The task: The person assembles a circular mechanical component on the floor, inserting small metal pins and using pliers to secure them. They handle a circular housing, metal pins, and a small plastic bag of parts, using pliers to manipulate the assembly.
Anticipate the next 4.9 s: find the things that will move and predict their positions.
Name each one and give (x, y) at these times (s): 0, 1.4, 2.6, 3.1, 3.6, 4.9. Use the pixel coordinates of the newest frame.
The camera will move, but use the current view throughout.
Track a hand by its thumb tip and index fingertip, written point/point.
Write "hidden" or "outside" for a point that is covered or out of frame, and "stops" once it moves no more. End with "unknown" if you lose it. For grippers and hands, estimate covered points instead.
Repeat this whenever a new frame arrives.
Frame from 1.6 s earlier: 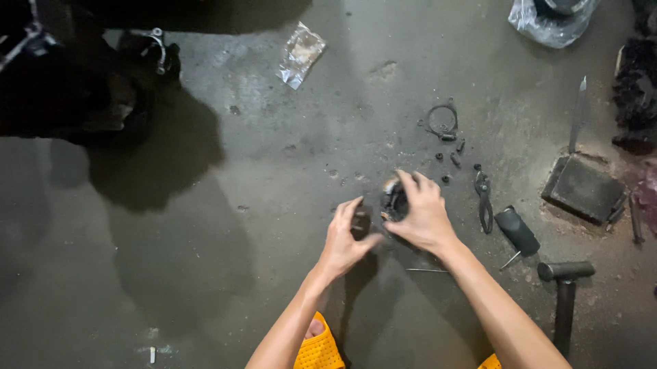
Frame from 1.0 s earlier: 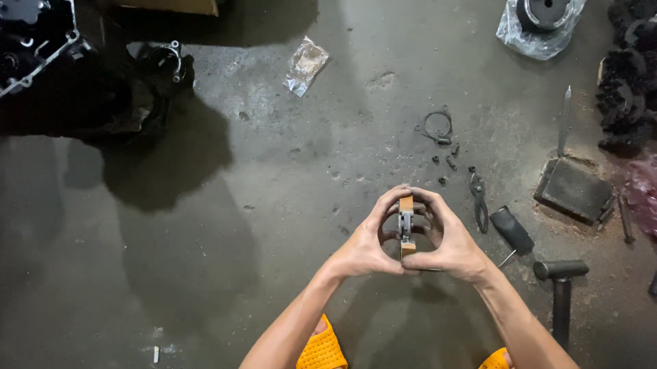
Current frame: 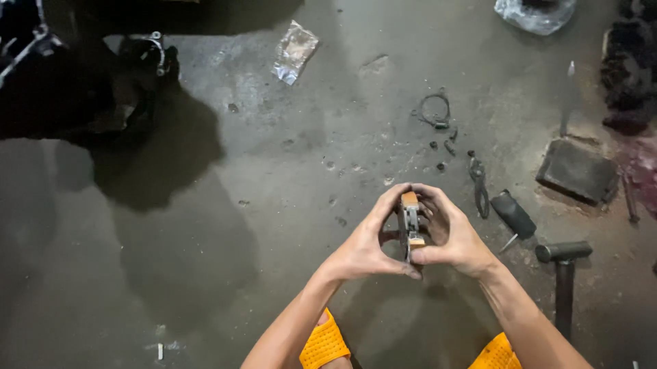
circular clutch shoe assembly: (413, 225) (398, 178) (398, 181) (398, 180) (391, 180) (389, 190)
left hand: (416, 280)/(408, 187) (391, 206)/(386, 150) (387, 189)/(378, 163) (385, 186)/(377, 170) (379, 185)/(373, 174) (378, 181)/(370, 178)
right hand: (410, 271)/(410, 191) (443, 232)/(445, 224) (412, 188)/(410, 186) (406, 192)/(402, 191) (398, 193)/(397, 193) (380, 151)/(386, 157)

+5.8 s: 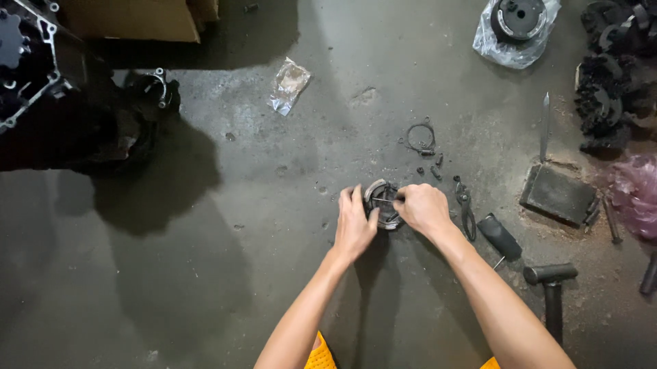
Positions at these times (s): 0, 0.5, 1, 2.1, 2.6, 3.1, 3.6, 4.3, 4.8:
thin metal rod: (388, 200) (383, 205) (385, 204) (416, 207) (401, 200) (400, 203) (400, 203) (391, 204) (385, 204)
left hand: (377, 213)/(361, 188) (377, 205)/(368, 188) (378, 206)/(368, 195) (397, 221)/(373, 186) (382, 219)/(368, 191) (383, 210)/(371, 185) (382, 210)/(373, 186) (384, 207)/(374, 186) (380, 205)/(372, 190)
right hand: (399, 202)/(400, 203) (393, 216)/(390, 212) (394, 207)/(393, 210) (429, 215)/(428, 213) (414, 205)/(415, 206) (414, 206)/(414, 206) (413, 210)/(413, 207) (402, 213)/(399, 209) (395, 214)/(391, 210)

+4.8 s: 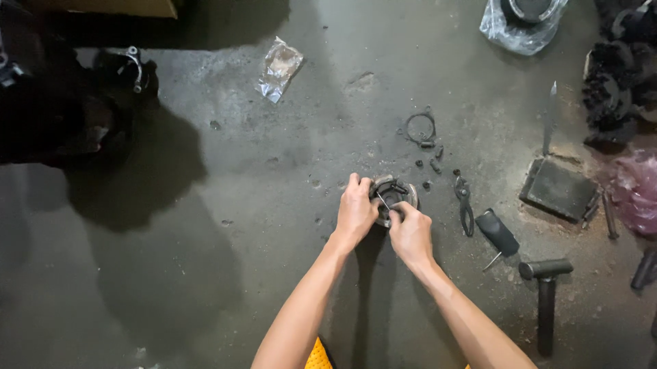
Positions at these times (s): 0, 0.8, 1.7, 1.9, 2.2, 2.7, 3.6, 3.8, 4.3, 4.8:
circular clutch shoe assembly: (393, 201) (394, 210) (388, 194) (385, 192) (384, 190) (382, 192) (378, 196) (378, 194) (379, 189) (379, 196)
thin metal rod: (385, 203) hidden (512, 184) stops
pliers: (464, 204) hidden (450, 213) (451, 211) (435, 224) (431, 198) (435, 198) (429, 202) (407, 203) (429, 194)
left hand: (380, 203)/(372, 188) (380, 203)/(375, 189) (393, 216)/(371, 172) (391, 217)/(374, 170) (385, 220)/(373, 170) (387, 219)/(370, 172) (365, 221)/(382, 177) (375, 223)/(368, 165) (386, 214)/(365, 168) (370, 207)/(379, 173)
right hand: (395, 214)/(391, 209) (377, 182)/(381, 182) (453, 226)/(469, 217) (446, 224)/(458, 222) (437, 239)/(438, 220) (426, 195)/(421, 191) (437, 193)/(425, 189) (430, 199)/(423, 195) (412, 194)/(404, 191) (428, 190)/(418, 186)

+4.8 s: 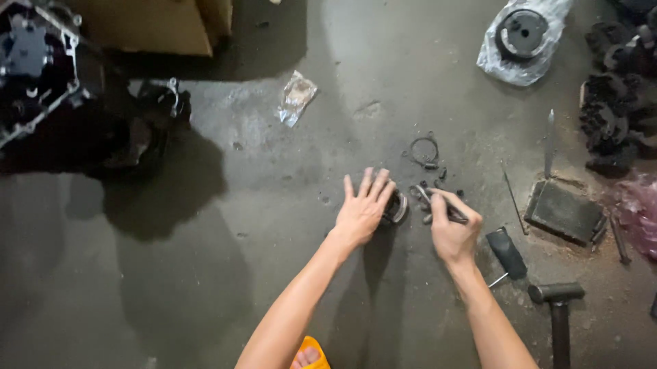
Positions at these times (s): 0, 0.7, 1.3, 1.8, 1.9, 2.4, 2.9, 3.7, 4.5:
pliers: (438, 204) (427, 204) (444, 237) stops
thin metal retaining ring: (424, 150) (424, 150) (424, 150) (429, 149) (429, 152) (452, 141) (434, 213) (394, 210) hidden
left hand: (382, 216)/(391, 183) (394, 227)/(377, 185) (383, 234)/(378, 186) (401, 234)/(380, 192) (402, 235)/(380, 193) (399, 238)/(380, 196) (361, 214)/(362, 210) (373, 213)/(372, 214) (395, 178)/(399, 172)
right hand: (435, 196)/(427, 193) (423, 196)/(416, 208) (473, 200)/(475, 198) (442, 148)/(450, 152) (440, 150)/(448, 154) (470, 149)/(479, 139) (428, 215)/(433, 201) (410, 219)/(417, 210) (443, 241)/(458, 226)

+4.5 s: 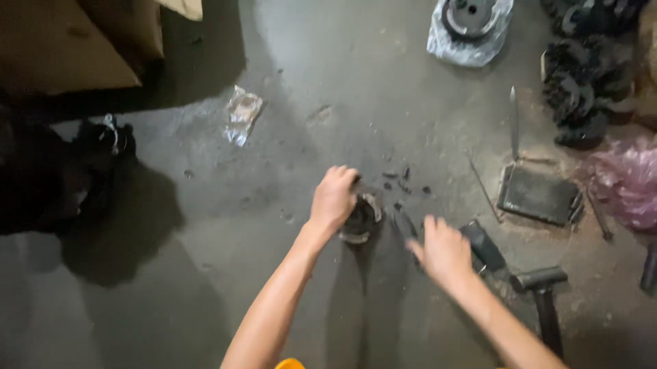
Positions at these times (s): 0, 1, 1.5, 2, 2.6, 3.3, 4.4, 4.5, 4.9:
circular clutch shoe assembly: (359, 216) (365, 209) (373, 217) (360, 221) (364, 207) (371, 213) (365, 200) stops
pliers: (409, 234) (431, 157) (367, 217) (353, 219) (418, 224) (392, 238) (388, 225) stops
left hand: (352, 187)/(356, 180) (368, 180)/(365, 174) (351, 209)/(349, 205) (338, 215)/(337, 213) (343, 221)/(332, 201) (365, 243)/(372, 184) (334, 216)/(330, 213) (342, 216)/(339, 212) (368, 214)/(368, 210)
right hand: (414, 244)/(428, 225) (426, 169)/(421, 188) (366, 225)/(373, 242) (353, 226)/(366, 248) (414, 235)/(415, 244) (392, 251)/(399, 259) (385, 233)/(391, 251) (383, 233)/(391, 250) (387, 235)/(388, 246)

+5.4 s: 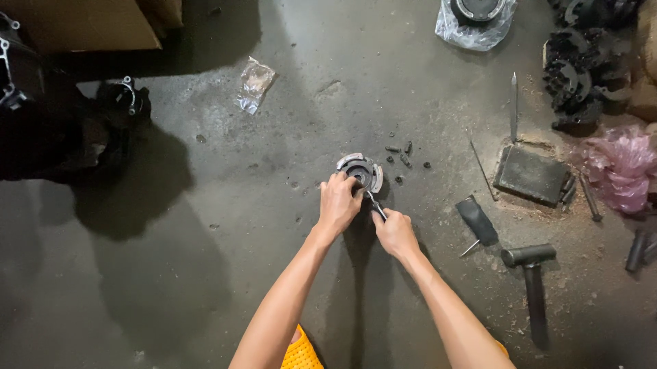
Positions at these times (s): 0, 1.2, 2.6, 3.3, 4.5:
pliers: (377, 206) (387, 205) (379, 201) (381, 200) (401, 211)
left hand: (362, 193)/(358, 190) (350, 197)/(357, 192) (350, 199)/(357, 193) (347, 195)/(354, 191) (383, 131)/(385, 128)
right hand: (378, 215)/(380, 226) (379, 199)/(393, 206) (377, 198)/(391, 200) (380, 198)/(393, 204) (391, 215)/(387, 220)

